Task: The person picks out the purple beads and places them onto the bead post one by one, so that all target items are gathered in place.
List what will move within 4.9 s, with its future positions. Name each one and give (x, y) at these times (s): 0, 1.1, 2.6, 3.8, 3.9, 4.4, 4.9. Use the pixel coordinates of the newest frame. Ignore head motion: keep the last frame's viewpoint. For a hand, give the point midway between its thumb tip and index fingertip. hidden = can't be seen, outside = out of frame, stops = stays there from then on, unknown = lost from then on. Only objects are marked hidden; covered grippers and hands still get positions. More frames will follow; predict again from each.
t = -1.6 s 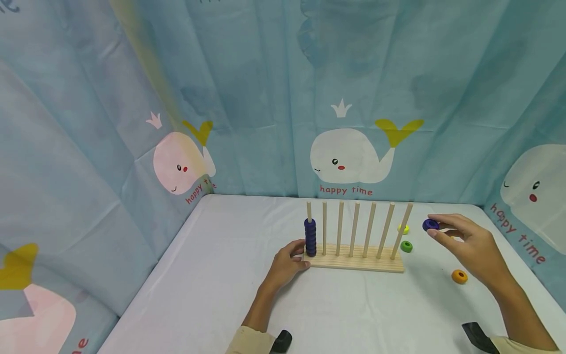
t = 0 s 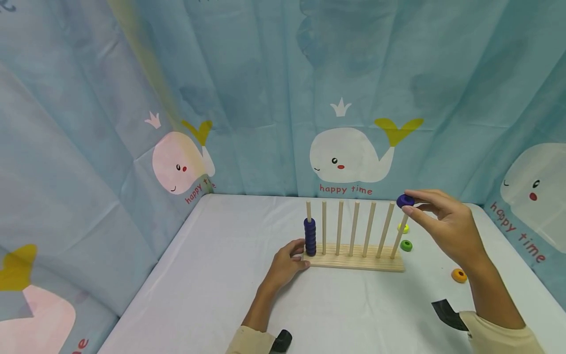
purple bead: (405, 201) (361, 195) (325, 197) (311, 198) (310, 199) (309, 216) (309, 216)
right hand: (404, 204) (357, 198) (321, 198) (307, 199) (306, 199) (307, 200) (327, 199)

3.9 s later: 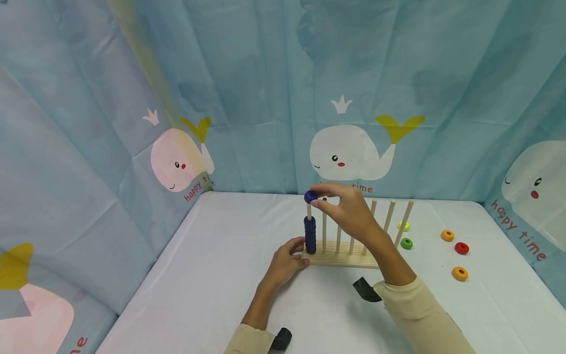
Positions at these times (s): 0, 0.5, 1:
purple bead: (310, 197) (309, 215) (309, 215)
right hand: (306, 197) (307, 198) (328, 197)

